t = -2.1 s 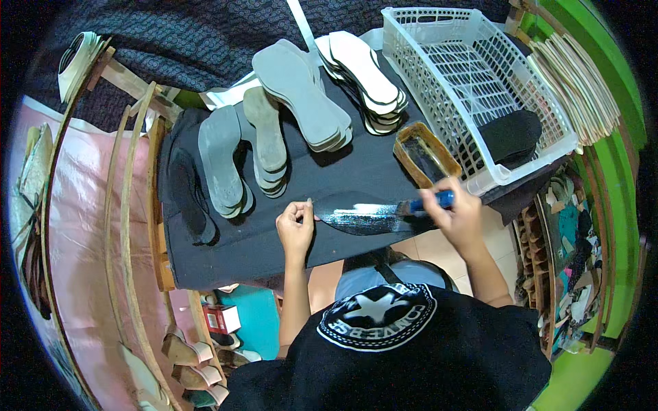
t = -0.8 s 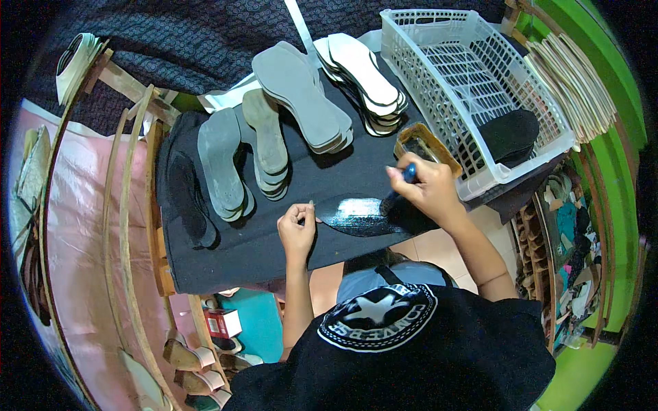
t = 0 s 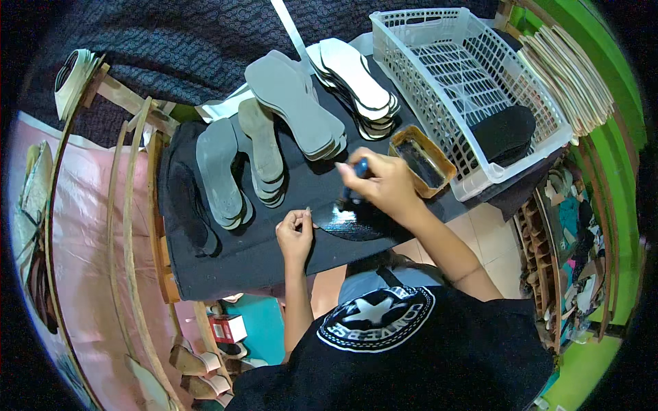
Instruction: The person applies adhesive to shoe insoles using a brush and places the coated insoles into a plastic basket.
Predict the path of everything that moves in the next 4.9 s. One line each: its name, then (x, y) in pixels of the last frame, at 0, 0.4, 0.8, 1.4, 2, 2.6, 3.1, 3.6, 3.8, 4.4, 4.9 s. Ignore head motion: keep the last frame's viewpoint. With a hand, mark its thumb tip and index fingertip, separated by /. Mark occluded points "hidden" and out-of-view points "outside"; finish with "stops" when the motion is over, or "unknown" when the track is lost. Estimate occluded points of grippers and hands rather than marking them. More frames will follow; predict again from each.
blue-handled glue brush: (354, 183) (415, 197) (374, 217) (372, 218) (378, 231) (385, 222) (437, 214) (455, 213) (421, 208) (448, 211) (434, 210)
black insole: (373, 220) (372, 220) (352, 221) (349, 219) (360, 220) (362, 220) (374, 221) (374, 219) (374, 221) (369, 220) (360, 224)
left hand: (308, 211)/(309, 217) (307, 211)/(308, 219) (307, 212)/(308, 217) (308, 211)/(309, 215) (308, 211)/(310, 217) (308, 211)/(311, 215) (306, 211)/(308, 216) (303, 212)/(305, 215) (303, 211)/(306, 214) (299, 212)/(301, 215) (290, 216)/(293, 219)
right hand: (341, 173)/(357, 169) (410, 183)/(422, 186) (363, 215)/(375, 210) (360, 218)/(372, 201) (368, 228)/(375, 215) (370, 215)/(381, 207) (429, 203)/(437, 198) (455, 195)/(464, 193) (408, 196)/(418, 190) (444, 194)/(454, 190) (421, 198)/(437, 196)

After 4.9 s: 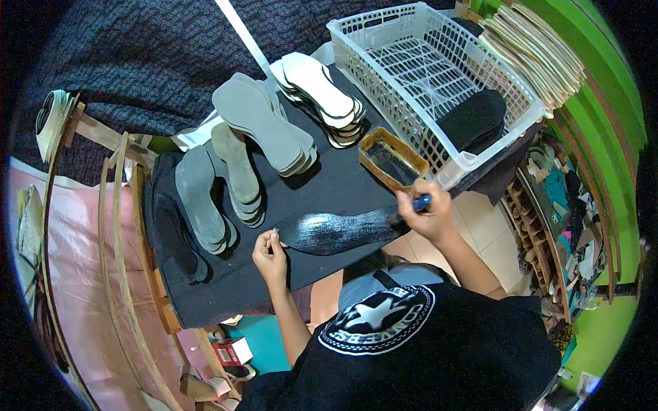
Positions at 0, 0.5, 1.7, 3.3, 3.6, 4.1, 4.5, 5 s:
blue-handled glue brush: (412, 208) (394, 214) (402, 211) (428, 225) (419, 228) (419, 211) (426, 204) (439, 210)
right hand: (397, 197)/(413, 193) (376, 211)/(398, 203) (383, 212)/(407, 204) (431, 209)/(441, 211) (425, 211)/(434, 215) (424, 197)/(431, 196) (434, 189)/(442, 188) (447, 192)/(457, 193)

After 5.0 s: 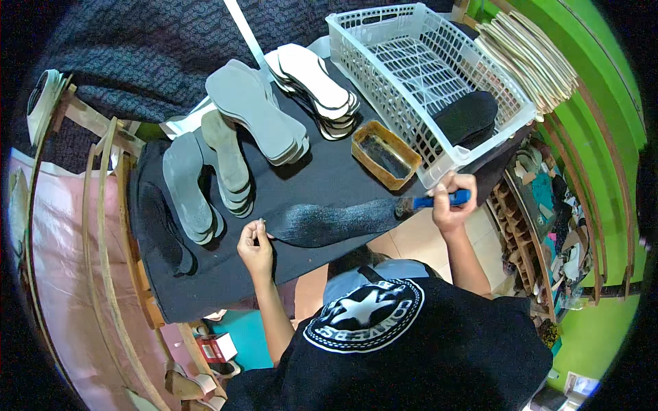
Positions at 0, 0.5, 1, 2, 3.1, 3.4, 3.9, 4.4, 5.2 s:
blue-handled glue brush: (432, 201) (432, 204) (415, 162) (414, 169) (407, 166) stops
black insole: (334, 223) (331, 222) (330, 207) (424, 35) (485, 76) (477, 94) (460, 118) (469, 112) (469, 112)
left hand: (261, 223)/(264, 224) (259, 223)/(263, 224) (253, 190)/(256, 192) outside (523, 48)/(516, 51) (518, 65)/(513, 67) (499, 94)/(497, 96) (497, 80)/(497, 76) (201, 140)/(202, 129)
right hand: (438, 186)/(448, 187) (436, 188)/(444, 189) (419, 177)/(435, 167) (430, 189)/(441, 171) (488, 160)/(499, 145) (486, 161)/(498, 147) (486, 162)/(497, 147) (490, 165)/(503, 148) (257, 229)/(241, 209)

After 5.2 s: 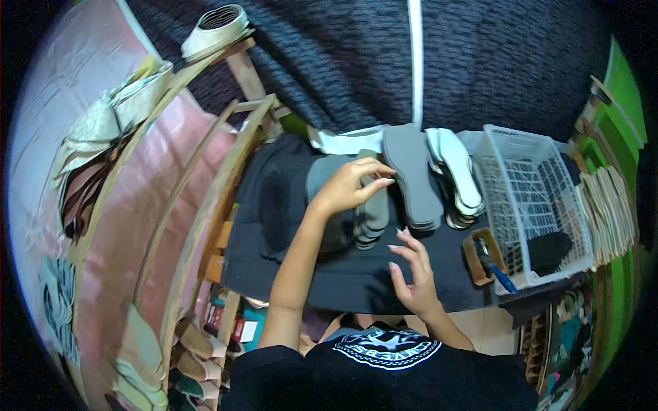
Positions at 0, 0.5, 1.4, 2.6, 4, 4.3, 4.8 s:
black insole: (275, 211) (275, 211) (278, 209) (356, 222) (424, 285) stops
left hand: (386, 183)/(388, 174) (255, 190)/(255, 184) (264, 162)/(268, 164) (331, 159)/(337, 168) (381, 309)/(375, 265) (375, 308)/(375, 266) (369, 315)/(376, 269)
right hand: (394, 267)/(395, 249) (312, 276)/(310, 268) (314, 275)/(313, 267) (422, 291)/(422, 284) (500, 279)/(506, 273) (503, 275)/(507, 269) (501, 273)/(505, 268)

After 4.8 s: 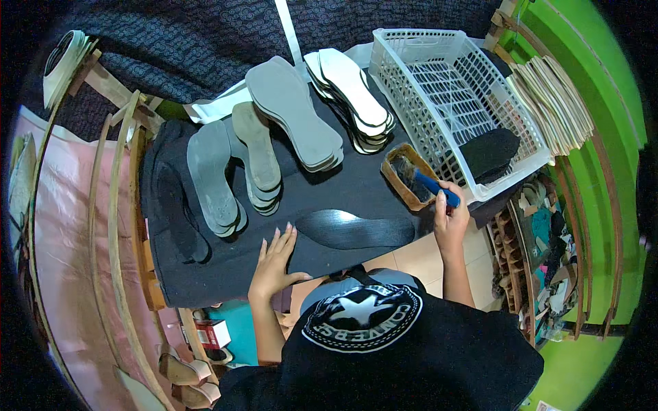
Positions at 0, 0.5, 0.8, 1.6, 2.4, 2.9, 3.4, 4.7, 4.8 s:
blue-handled glue brush: (427, 182) (429, 185) (434, 184) (355, 233) (341, 242) (323, 238) (366, 240) (390, 225) (361, 219)
left hand: (309, 281)/(294, 230) (302, 274)/(295, 230) (294, 260)/(295, 234) (288, 225)/(288, 219) (293, 218)/(296, 225) stops
right hand: (440, 194)/(443, 186) (442, 197)/(446, 187) (451, 200)/(454, 190) (374, 235)/(376, 223) (347, 252)/(353, 234) (314, 244)/(320, 234) (354, 241)/(364, 233) (381, 217)/(388, 205) (353, 213)/(359, 196)

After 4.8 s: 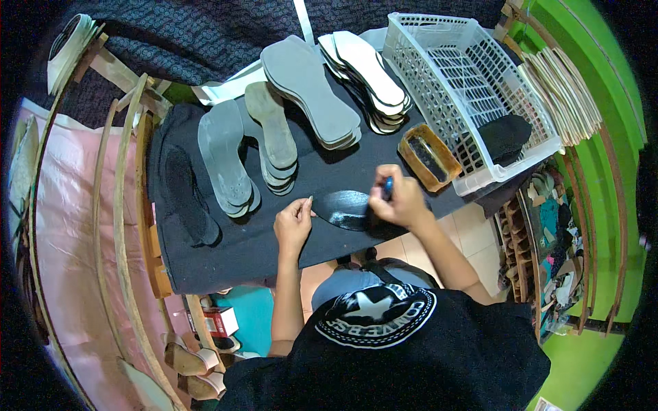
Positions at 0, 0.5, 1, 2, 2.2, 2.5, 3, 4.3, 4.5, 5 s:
blue-handled glue brush: (383, 196) (407, 202) (393, 199) (349, 212) (347, 181) (342, 193) (396, 192) (439, 203) (412, 204) (446, 208)
black insole: (363, 211) (370, 212) (368, 212) (388, 212) (370, 215) (370, 222) (370, 211) (373, 212) stops
right hand: (373, 192)/(380, 175) (392, 196)/(402, 179) (378, 195)/(387, 182) (334, 208)/(339, 197) (335, 172)/(341, 158) (331, 187)/(336, 174) (381, 186)/(386, 173) (434, 190)/(445, 186) (400, 195)/(409, 188) (439, 197)/(447, 199)

